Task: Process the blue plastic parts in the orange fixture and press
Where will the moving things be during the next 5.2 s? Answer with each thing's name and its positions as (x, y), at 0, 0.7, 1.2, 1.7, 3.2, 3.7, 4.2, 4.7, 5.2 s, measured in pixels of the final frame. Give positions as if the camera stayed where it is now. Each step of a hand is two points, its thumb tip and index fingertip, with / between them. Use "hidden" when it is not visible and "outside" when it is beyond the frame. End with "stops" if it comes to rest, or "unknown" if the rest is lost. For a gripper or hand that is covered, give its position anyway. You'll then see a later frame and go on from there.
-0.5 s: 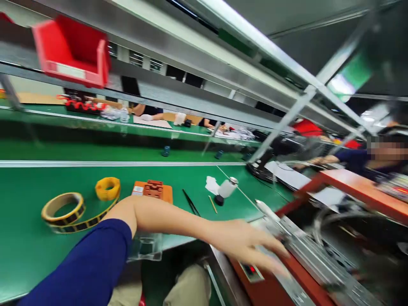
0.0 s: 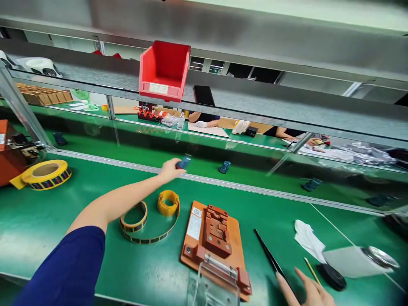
blue plastic housing: (184, 162) (154, 153) stops
blue plastic housing: (224, 167) (224, 167) (225, 162) (239, 208) (218, 224) stops
black tweezers: (271, 258) (272, 255) (266, 253) (267, 247) (261, 246) (257, 247) (257, 248) (261, 249) (299, 240)
yellow label strip roll: (149, 219) (149, 219) (149, 219) (149, 219) (149, 219) (151, 221) (147, 212) (152, 217) (158, 217)
clear hinged fixture lid: (215, 287) (215, 287) (215, 287) (215, 287) (224, 239) (219, 243) stops
left hand: (185, 174)/(184, 167) (165, 153)/(155, 141) (234, 164)/(230, 160) (258, 206)/(248, 201) (216, 223)/(218, 224) (165, 235)/(160, 219) (159, 213)/(161, 203) (183, 190)/(181, 188) (187, 190)/(180, 184)

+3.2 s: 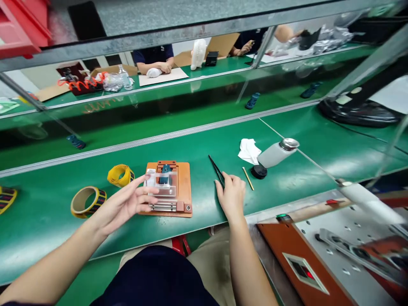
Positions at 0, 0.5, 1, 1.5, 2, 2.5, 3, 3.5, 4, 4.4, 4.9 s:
black tweezers: (217, 171) (216, 176) (212, 175) (213, 171) (217, 153) (134, 155) (161, 154) (178, 153) stops
yellow label strip roll: (102, 194) (107, 201) (102, 194) (111, 193) (99, 195) (91, 206) (98, 201) stops
left hand: (138, 181)/(151, 178) (111, 207)/(109, 195) (110, 190)/(111, 180) (133, 159)/(133, 158) (121, 161)/(121, 156) (119, 176)/(120, 176) (134, 164)/(129, 173) (143, 183)/(145, 175) (160, 214)/(166, 198) (161, 212)/(165, 198) (161, 210)/(165, 195)
right hand: (217, 179)/(222, 172) (220, 183)/(220, 178) (219, 183)/(220, 178) (217, 180)/(220, 177) (214, 167)/(213, 165) (134, 160)/(141, 158) (156, 160)/(163, 161) (171, 160)/(176, 161) stops

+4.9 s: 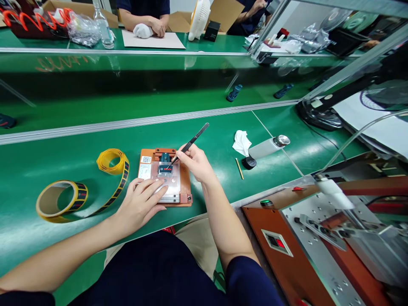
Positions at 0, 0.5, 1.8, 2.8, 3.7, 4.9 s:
blue plastic housing: (165, 164) (165, 164) (165, 164) (165, 165) (175, 165) (165, 177)
black tweezers: (190, 144) (190, 142) (206, 165) (214, 171) stops
clear hinged fixture lid: (166, 182) (166, 182) (168, 223) (166, 222) (161, 226) (161, 226)
left hand: (163, 203)/(168, 188) (163, 201)/(168, 184) (161, 226)/(169, 228) (158, 224)/(173, 214) (172, 161)/(173, 144) (168, 154)/(167, 166)
right hand: (176, 152)/(178, 153) (176, 152)/(179, 152) (209, 172)/(208, 167) (170, 172)/(162, 172) (176, 178)/(178, 173) (157, 189)/(159, 181)

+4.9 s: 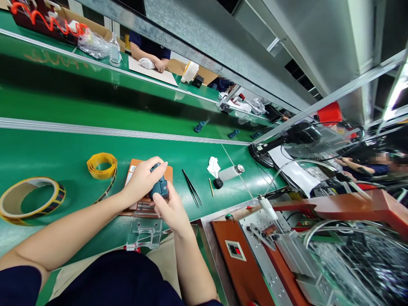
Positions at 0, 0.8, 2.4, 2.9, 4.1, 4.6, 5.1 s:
blue plastic housing: (159, 183) (177, 172) (259, 275) outside outside outside outside
left hand: (168, 163)/(163, 173) (179, 179)/(176, 160) (258, 283)/(245, 253) outside outside outside outside
right hand: (154, 192)/(153, 186) (172, 186)/(183, 167) outside outside outside outside outside

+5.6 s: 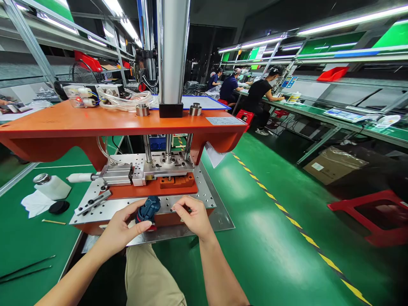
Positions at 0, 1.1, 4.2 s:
right hand: (174, 204)/(175, 212) (181, 182)/(177, 173) unknown

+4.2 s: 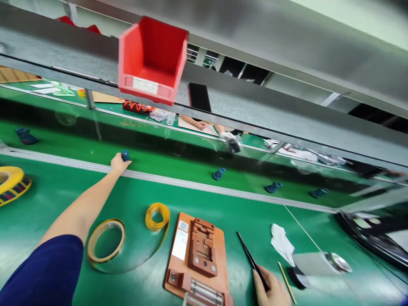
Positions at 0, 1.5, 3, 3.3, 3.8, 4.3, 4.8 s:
blue plastic housing: (126, 156) (115, 154) stops
blue plastic housing: hidden (212, 220) (206, 241) stops
black tweezers: hidden (276, 271) (261, 261) (260, 260) (278, 260) (226, 242) (251, 244)
yellow label strip roll: (127, 238) (127, 238) (127, 238) (132, 239) (130, 246) (128, 258) (127, 240)
clear hinged fixture lid: (203, 300) (203, 300) (201, 260) stops
left hand: (130, 159)/(124, 155) (227, 217)/(224, 207) (201, 246)/(198, 243) (176, 227)/(171, 226) (168, 221)/(160, 214) (162, 234)/(151, 235) (172, 218)/(162, 212)

